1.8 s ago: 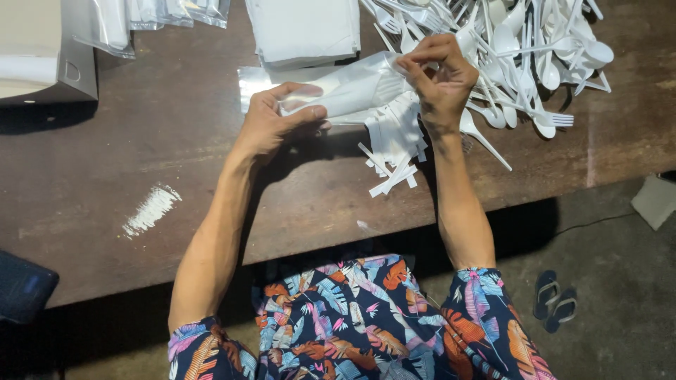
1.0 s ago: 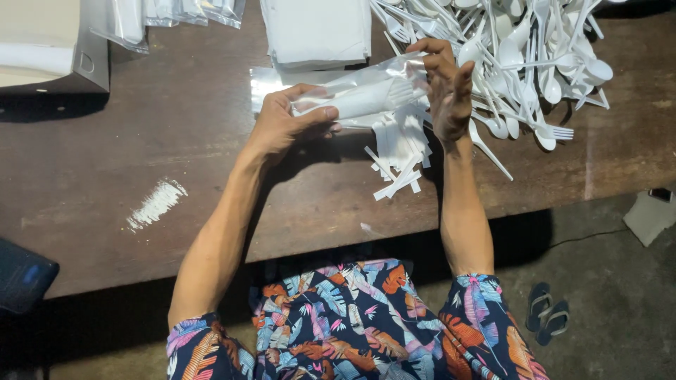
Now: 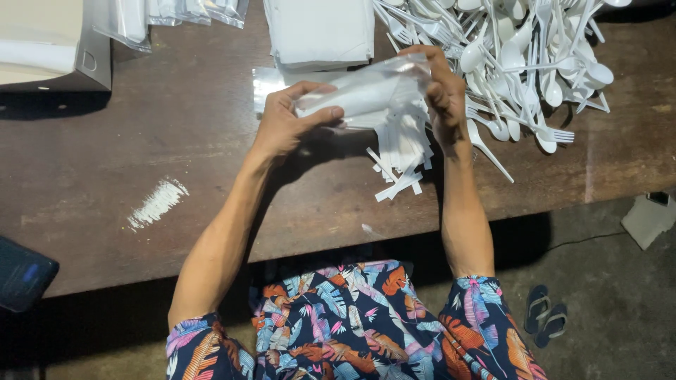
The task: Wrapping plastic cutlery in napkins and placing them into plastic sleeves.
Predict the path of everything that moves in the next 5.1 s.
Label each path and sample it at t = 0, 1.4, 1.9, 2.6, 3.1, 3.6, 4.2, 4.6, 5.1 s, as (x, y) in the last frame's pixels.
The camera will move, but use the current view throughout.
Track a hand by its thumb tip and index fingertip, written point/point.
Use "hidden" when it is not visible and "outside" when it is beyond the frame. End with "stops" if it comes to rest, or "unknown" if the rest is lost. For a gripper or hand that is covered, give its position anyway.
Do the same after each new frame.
clear plastic sleeve with wrapped cutlery: (364, 93) (354, 58) (320, 109) (291, 101) (278, 95) (239, 93) (223, 30) (168, 2) (146, 3)
left hand: (339, 116)/(335, 89) (351, 112)/(342, 106) (308, 75)/(308, 64) (254, 51)/(246, 43) (238, 48)/(233, 38) (201, 42)/(192, 29) (193, 45)/(157, 10) (171, 48)/(160, 37) (149, 55)/(153, 44)
right hand: (435, 88)/(399, 64) (353, 108)/(356, 92) (340, 138)/(337, 126) (329, 138)/(328, 127) (321, 133)/(322, 125) (279, 134)/(279, 124) (243, 83)/(250, 85) (179, 30)/(190, 41) (153, 25)/(184, 41)

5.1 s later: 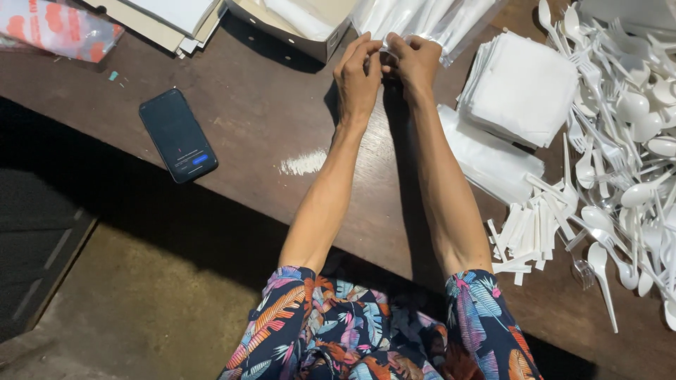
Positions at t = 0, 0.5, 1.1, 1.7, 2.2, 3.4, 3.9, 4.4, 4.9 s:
white paper napkin: hidden hidden (530, 87) (528, 87) (528, 87) (443, 208) (439, 216) (442, 215) (446, 212)
left hand: (374, 53)/(382, 46) (384, 59)/(386, 45) (397, 57)/(407, 44) (469, 119)/(498, 109) (471, 117)/(492, 109) (473, 123)/(470, 117) (475, 136)/(471, 130) (467, 197)/(481, 179) (426, 242)/(450, 181)
right hand: (389, 33)/(405, 55) (409, 44)/(414, 32) (433, 55)/(441, 39) (513, 142)/(523, 116) (519, 137)/(519, 117) (462, 245)/(452, 236) (431, 234)/(447, 196) (442, 231)/(463, 191) (442, 230)/(464, 191)

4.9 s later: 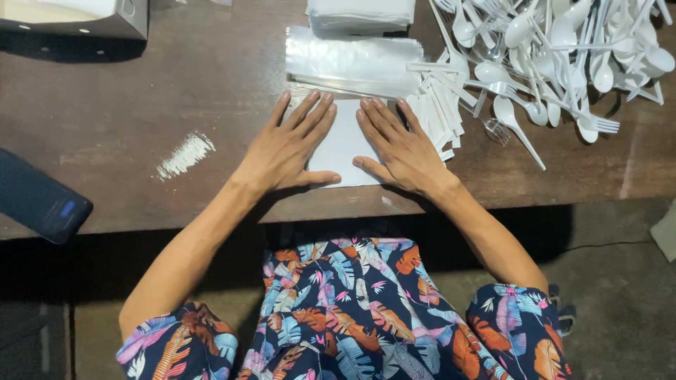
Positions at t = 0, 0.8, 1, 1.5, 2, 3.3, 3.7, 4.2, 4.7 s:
left hand: (341, 181)/(336, 110) (339, 183)/(335, 111) (337, 187)/(337, 109) (397, 79)/(397, 66) (473, 8)/outside (534, 9)/outside outside outside outside
right hand: (352, 162)/(355, 112) (367, 166)/(368, 115) (367, 163)/(370, 113) (531, 24)/(531, 12) (547, 17)/(552, 11) (580, 21)/(590, 12) (612, 4)/outside outside (546, 0)/outside

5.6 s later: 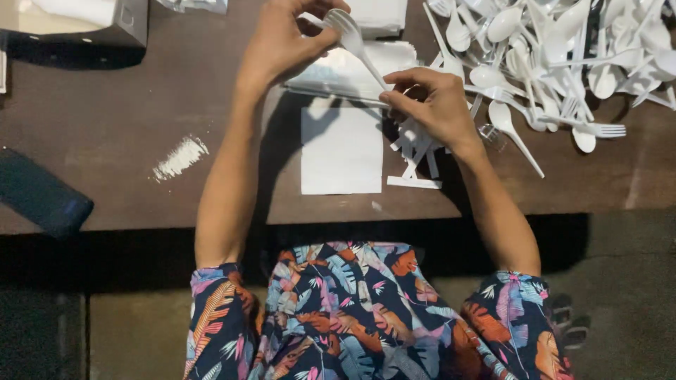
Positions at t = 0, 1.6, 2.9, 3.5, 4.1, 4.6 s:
white paper napkin: (341, 150) (341, 150) (341, 150) (328, 153) (338, 147) (331, 151)
white plastic fork and spoon pair: (359, 53) (333, 144) (332, 142) (316, 122) (331, 139) (324, 130)
left hand: (337, 29)/(348, 13) (308, 112)/(310, 107) (301, 114)/(307, 111) stops
right hand: (382, 99)/(384, 81) (580, 323)/(573, 340) (362, 119)/(364, 98) (335, 160)/(320, 149) (345, 139)/(365, 93) (343, 153)/(340, 133)

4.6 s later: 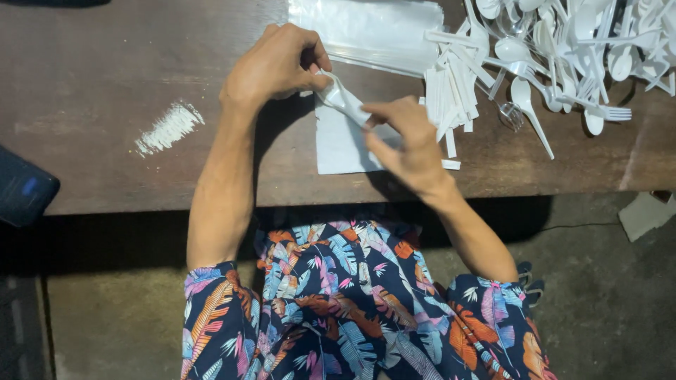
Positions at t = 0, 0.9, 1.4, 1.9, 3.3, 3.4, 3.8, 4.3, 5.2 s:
white paper napkin: (351, 129) (346, 127) (346, 128) (374, 85) (365, 91) (365, 92) (365, 82) (352, 56) (363, 62)
white plastic fork and spoon pair: (344, 104) (343, 101) (345, 102) (379, 54) (368, 48) (368, 51) (363, 41) (343, 15) (360, 21)
left hand: (315, 79)/(323, 80) (346, 110)/(342, 73) (346, 112)/(343, 73) (390, 79)/(378, 54) (384, 40)/(375, 35) (384, 41)/(373, 35) (371, 27)/(361, 14) outside (374, 41)/(363, 25)
right hand: (366, 132)/(364, 109) (354, 138)/(359, 123) (353, 124)/(366, 120) (388, 86)/(395, 85) (371, 78)/(373, 77) (373, 81)/(374, 79) (382, 94)/(383, 90) (411, 92)/(406, 81) (380, 66)/(377, 54)

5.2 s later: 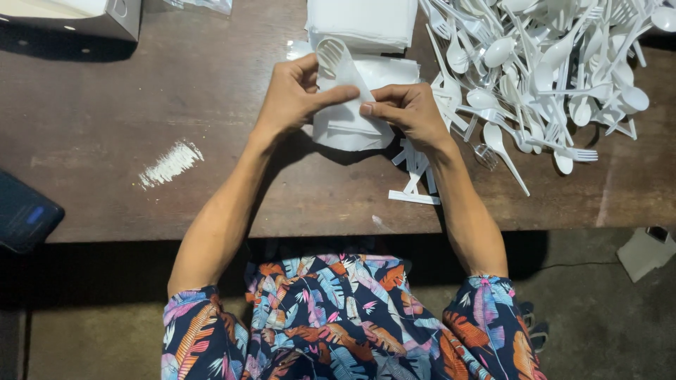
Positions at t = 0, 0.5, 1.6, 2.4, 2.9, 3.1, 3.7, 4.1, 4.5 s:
white paper napkin: (348, 108) (348, 97) (359, 84) (354, 102) (340, 80) (335, 76) (353, 116) (367, 88) (364, 94)
white plastic fork and spoon pair: (344, 74) (345, 60) (351, 59) (325, 83) (308, 72) (305, 69) (335, 92) (353, 63) (353, 60)
left hand: (356, 91)/(346, 78) (348, 82)/(341, 79) (352, 105)/(360, 71) (361, 82)/(340, 80) (342, 61)/(322, 65) (338, 56)/(318, 64) (367, 95)/(351, 91) (364, 91)/(359, 77) (360, 86)/(355, 87)
right hand: (362, 110)/(360, 100) (368, 106)/(367, 97) (371, 103)/(368, 97) (352, 124)/(348, 119) (371, 108)/(363, 91) (355, 108)/(361, 107) (350, 120)/(352, 116) (365, 98)/(365, 91) (378, 85)/(374, 80)

